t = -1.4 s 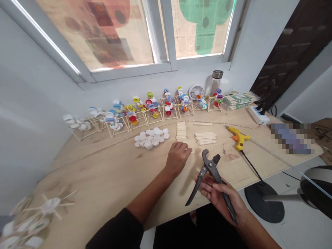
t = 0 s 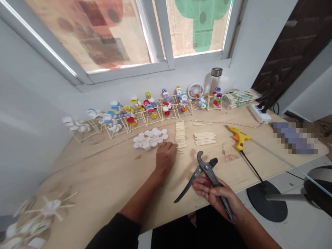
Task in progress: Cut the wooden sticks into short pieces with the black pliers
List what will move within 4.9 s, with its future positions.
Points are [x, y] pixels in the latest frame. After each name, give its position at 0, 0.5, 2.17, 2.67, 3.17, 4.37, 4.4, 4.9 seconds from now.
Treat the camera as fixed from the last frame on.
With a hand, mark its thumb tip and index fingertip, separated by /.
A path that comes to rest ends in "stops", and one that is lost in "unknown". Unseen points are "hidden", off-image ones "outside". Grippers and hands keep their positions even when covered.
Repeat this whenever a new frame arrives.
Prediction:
black pliers: [207, 170] [206, 171] [206, 197] [206, 194] [207, 192] [231, 170] [232, 169] [229, 167]
right hand: [212, 192]/[204, 177] [211, 193]/[203, 179] [207, 216]/[205, 203] unknown

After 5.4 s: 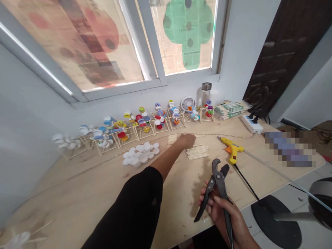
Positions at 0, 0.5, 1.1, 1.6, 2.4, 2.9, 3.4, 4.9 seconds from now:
black pliers: [219, 183] [216, 184] [200, 192] [193, 195] [182, 184] [189, 185] [190, 185] [188, 195]
thin wooden stick: hidden [182, 159] [162, 183] [164, 189] [172, 213] [173, 215] [173, 215] [146, 199]
right hand: [217, 198]/[212, 186] [214, 200]/[208, 185] [192, 212]/[192, 191] [186, 215]/[185, 194] [173, 208]/[175, 190] [176, 204]/[180, 188] [177, 203]/[180, 189] [180, 219]/[180, 202]

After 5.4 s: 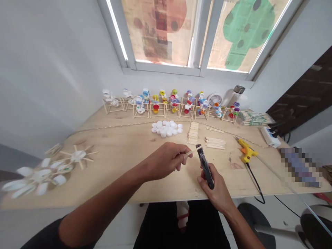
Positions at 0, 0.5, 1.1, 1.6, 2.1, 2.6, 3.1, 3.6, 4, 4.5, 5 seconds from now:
black pliers: [204, 165] [202, 167] [203, 165] [202, 164] [201, 166] [200, 162] [198, 160] [195, 159] [195, 159] stops
thin wooden stick: [191, 151] [202, 155] [202, 154] [203, 154] [205, 154] [201, 151] [199, 149] stops
left hand: [186, 156]/[188, 164] [190, 159]/[190, 167] [191, 156]/[192, 165] [189, 156]/[195, 163] [191, 155]/[192, 163] [189, 154]/[191, 158] [190, 153]/[193, 150] [187, 152]/[191, 148] [187, 151]/[191, 148] [186, 149]/[188, 149] [192, 151]/[193, 151]
right hand: [200, 178]/[201, 169] [199, 178]/[200, 169] [197, 177]/[197, 175] [197, 178]/[197, 175] [197, 177]/[197, 177] [196, 174]/[198, 179] [194, 171]/[196, 176] [192, 169]/[192, 173] [192, 170]/[194, 174] stops

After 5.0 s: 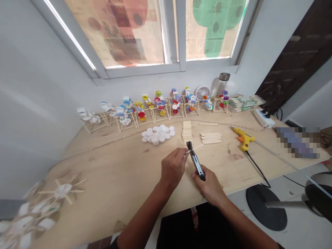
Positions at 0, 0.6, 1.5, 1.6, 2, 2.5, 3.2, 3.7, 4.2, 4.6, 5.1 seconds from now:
black pliers: [195, 160] [195, 165] [193, 167] [193, 167] [193, 162] [193, 164] [194, 166] [193, 161] [193, 166] [192, 165] [192, 163]
left hand: [187, 155]/[188, 154] [186, 160]/[186, 156] [185, 159]/[190, 165] [185, 159]/[189, 164] [186, 157]/[186, 157] [185, 159]/[186, 157] [188, 159]/[189, 166] [185, 156]/[185, 156] [186, 157]/[187, 165] [186, 156]/[186, 163] [184, 158]/[184, 160]
right hand: [194, 175]/[196, 178] [195, 181]/[197, 182] [193, 182]/[196, 183] [194, 181]/[196, 182] [193, 176]/[196, 178] [194, 180]/[196, 180] [194, 181]/[196, 181] [193, 176]/[197, 179] [193, 181]/[195, 182] [194, 179]/[196, 180] [192, 178]/[195, 179]

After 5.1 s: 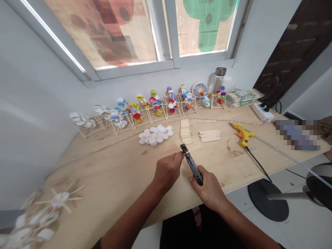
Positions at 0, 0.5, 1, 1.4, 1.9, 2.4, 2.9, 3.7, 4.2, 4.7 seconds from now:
thin wooden stick: [188, 151] [187, 155] [191, 152] [188, 155] [182, 160] [185, 152] [184, 154] [185, 152] [183, 153] [189, 148]
left hand: [182, 159]/[182, 160] [183, 157]/[185, 168] [182, 160]/[184, 159] [186, 159]/[186, 168] [182, 160]/[181, 168] [178, 160]/[180, 159] [180, 156]/[182, 165] [179, 158]/[179, 160] [182, 155]/[182, 166] [183, 154]/[183, 157]

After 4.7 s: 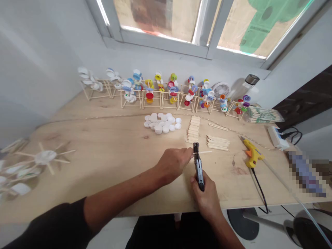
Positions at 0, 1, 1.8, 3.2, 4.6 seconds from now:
black pliers: [199, 165] [199, 169] [197, 170] [196, 171] [231, 181]
thin wooden stick: [198, 153] [200, 156] [198, 157] [199, 159] [213, 158]
left hand: [191, 157]/[189, 159] [196, 158]/[193, 168] [190, 162]/[188, 164] [193, 162]/[192, 168] [212, 159]/[211, 159]
right hand: [192, 179]/[195, 185] [193, 182]/[195, 187] [193, 185]/[194, 187] [192, 187]/[195, 189] [222, 190]/[217, 189]

